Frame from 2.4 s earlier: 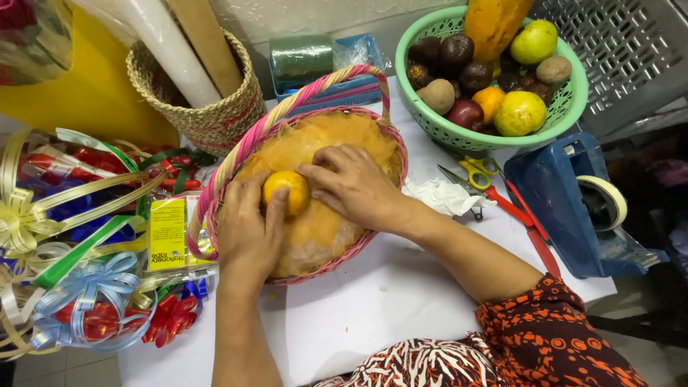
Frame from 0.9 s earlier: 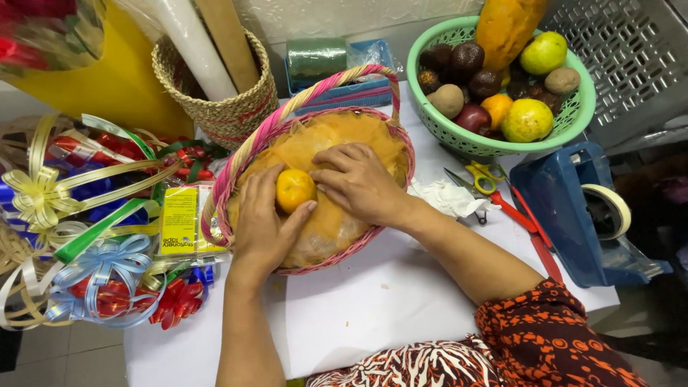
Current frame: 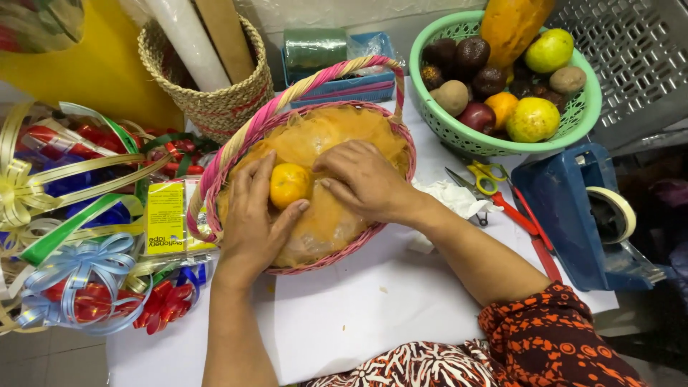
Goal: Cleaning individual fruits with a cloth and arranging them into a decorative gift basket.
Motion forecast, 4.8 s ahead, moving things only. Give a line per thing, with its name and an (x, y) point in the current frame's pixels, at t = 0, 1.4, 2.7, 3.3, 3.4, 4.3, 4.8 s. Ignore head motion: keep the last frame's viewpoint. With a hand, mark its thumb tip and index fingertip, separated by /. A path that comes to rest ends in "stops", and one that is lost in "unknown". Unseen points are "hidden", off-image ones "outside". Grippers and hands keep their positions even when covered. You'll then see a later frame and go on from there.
left hand: (305, 203)/(273, 152) (310, 209)/(268, 151) (304, 207)/(273, 155) (359, 220)/(342, 165) (340, 218)/(323, 161) (459, 318)/(469, 314) (443, 314)/(453, 306)
right hand: (322, 180)/(315, 169) (335, 187)/(314, 176) (357, 150)/(350, 146) (390, 179)/(385, 156) (428, 142)/(425, 121) (503, 83)/(522, 69) (483, 85)/(502, 67)

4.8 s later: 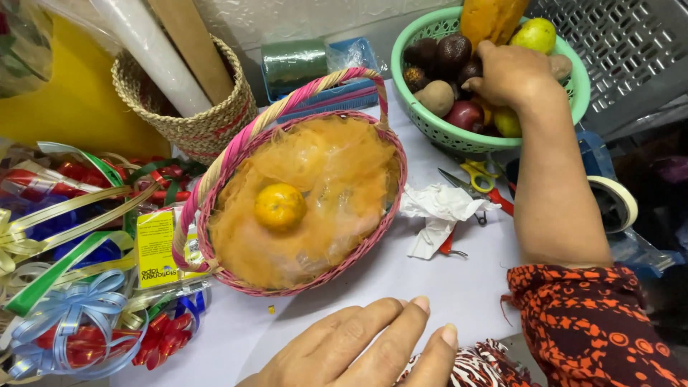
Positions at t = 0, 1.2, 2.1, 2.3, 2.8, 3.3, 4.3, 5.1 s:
bright orange mandarin: (484, 110) (481, 96) (444, 219) (430, 220) (410, 234) (417, 238) (398, 258) hidden
crumpled white tissue: (439, 212) (439, 212) (439, 212) (439, 212) (419, 227) (441, 185) (399, 266) (404, 277)
small dark avocado: (472, 74) hidden (504, 75) stops
left hand: (442, 338)/(451, 331) (377, 322)/(401, 291) (403, 231)/(394, 169) (393, 234)/(383, 183) (381, 258)/(362, 198) (398, 269)/(379, 214) (408, 277)/(387, 231) (402, 274)/(394, 236)
right hand: (468, 82)/(486, 62) (486, 101)/(483, 74) (422, 248)/(416, 184) (425, 208)/(422, 170) (435, 246)/(413, 202) (445, 198)/(451, 159) (417, 261)/(400, 243) (428, 262)/(405, 260)

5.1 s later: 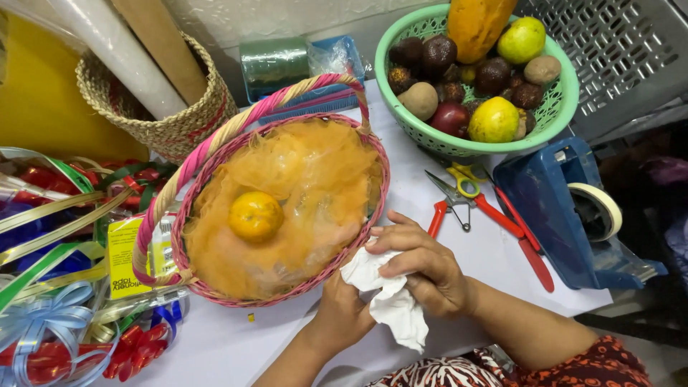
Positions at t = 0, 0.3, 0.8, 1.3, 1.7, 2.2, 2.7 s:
bright orange mandarin: hidden hidden (377, 276) (372, 263) (366, 251) (376, 255) (396, 239)
crumpled white tissue: (385, 290) (374, 289) (386, 276) (378, 281) (371, 286) (417, 234) (403, 257)
left hand: (384, 285)/(378, 245) (393, 290)/(376, 243) (389, 286)/(379, 258) (384, 285)/(366, 241) (378, 278)/(369, 239) (380, 286)/(352, 229) (405, 298)/(372, 244)
right hand: (409, 275)/(386, 273) (406, 300)/(378, 284) (411, 264)/(383, 258) (408, 279)/(381, 268) (408, 284)/(378, 266) (427, 226)/(397, 211) (411, 255)/(393, 207)

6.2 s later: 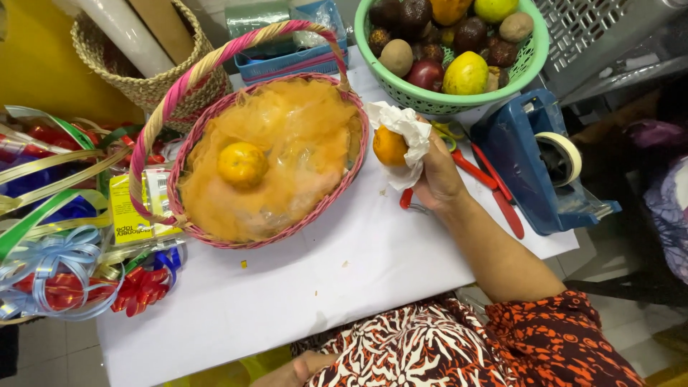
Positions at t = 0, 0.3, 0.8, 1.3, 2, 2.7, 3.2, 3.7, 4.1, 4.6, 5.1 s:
bright orange mandarin: (391, 146) (388, 147) (389, 145) (390, 143) (372, 176) (363, 204) (359, 189) (372, 206) (369, 193) (372, 204) (352, 193)
crumpled white tissue: (406, 134) (401, 137) (403, 133) (406, 133) (383, 169) (373, 189) (364, 209) (391, 175) (359, 211) (387, 169) (367, 193)
left hand: (302, 361)/(375, 370) (408, 346)/(414, 331) (434, 362)/(439, 321) (413, 363)/(426, 306) (363, 207)/(346, 176) (379, 221)/(341, 182) (367, 216)/(335, 171) (380, 227)/(347, 172) (376, 224)/(343, 175) (371, 225)/(347, 172) (359, 214)/(323, 171)
right hand: (404, 140)/(399, 116) (399, 138)/(395, 124) (403, 137)/(396, 117) (405, 135)/(397, 114) (385, 169)/(372, 139) (375, 183)/(368, 173) (367, 214)/(358, 166) (384, 195)/(374, 188) (367, 219)/(362, 174) (393, 165)/(379, 165) (372, 204)/(362, 163)

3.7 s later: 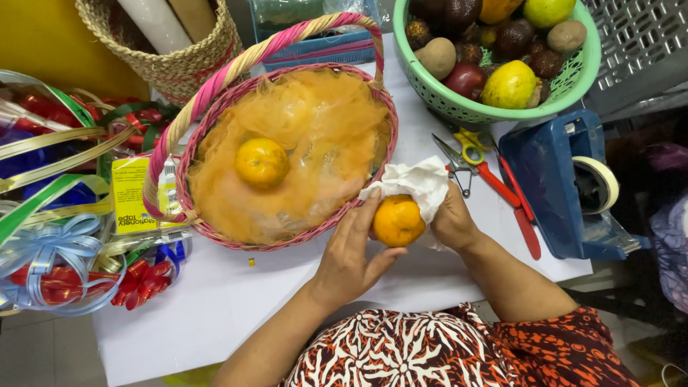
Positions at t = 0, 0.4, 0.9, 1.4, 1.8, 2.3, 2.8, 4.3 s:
bright orange mandarin: (397, 220) (395, 207) (397, 219) (377, 206) (389, 222) (391, 217) (393, 221) (377, 209)
crumpled white tissue: (416, 186) (381, 223) (414, 180) (391, 205) (397, 200) (416, 179) (407, 194) (414, 191)
left hand: (407, 247)/(377, 186) (402, 242)/(373, 188) (398, 245)/(377, 186) (385, 230)/(351, 181) (398, 242)/(381, 200) (388, 245)/(363, 194) (397, 242)/(381, 193) (377, 236)/(351, 190)
right hand: (408, 208)/(396, 197) (390, 234)/(387, 183) (421, 178)/(405, 175) (395, 218)/(389, 172) (402, 209)/(392, 194) (425, 169)/(409, 150) (416, 197)/(406, 215) (427, 181)/(406, 178)

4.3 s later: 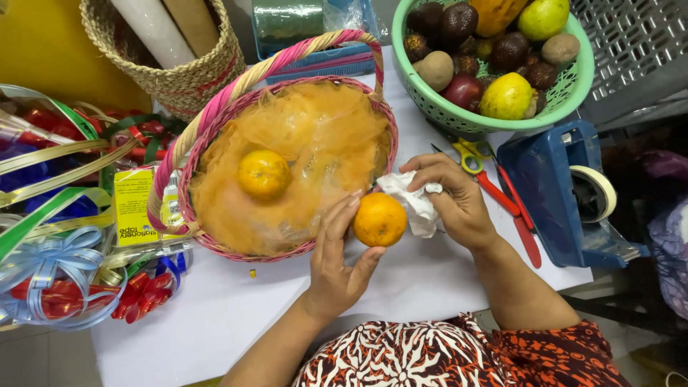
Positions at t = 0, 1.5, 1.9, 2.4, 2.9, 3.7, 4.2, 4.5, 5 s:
bright orange mandarin: (380, 219) (375, 215) (361, 145) (304, 153) stops
crumpled white tissue: (415, 200) (412, 210) (397, 173) (337, 147) (335, 160) (340, 152) (358, 140) (362, 133) (341, 153)
left hand: (380, 246)/(353, 200) (382, 243)/(355, 200) (343, 199)/(310, 146) (291, 184)/(272, 136) (295, 193)/(282, 144) (302, 195)/(280, 137) (281, 179)/(262, 131) (301, 175)/(280, 131) (300, 192)/(273, 142)
right hand: (428, 191)/(407, 187) (391, 234)/(381, 179) (379, 150)/(369, 112) (313, 149)/(310, 131) (308, 178)/(304, 124) (315, 175)/(308, 110) (347, 129)/(337, 96) (368, 110)/(349, 97) (312, 180)/(311, 113)

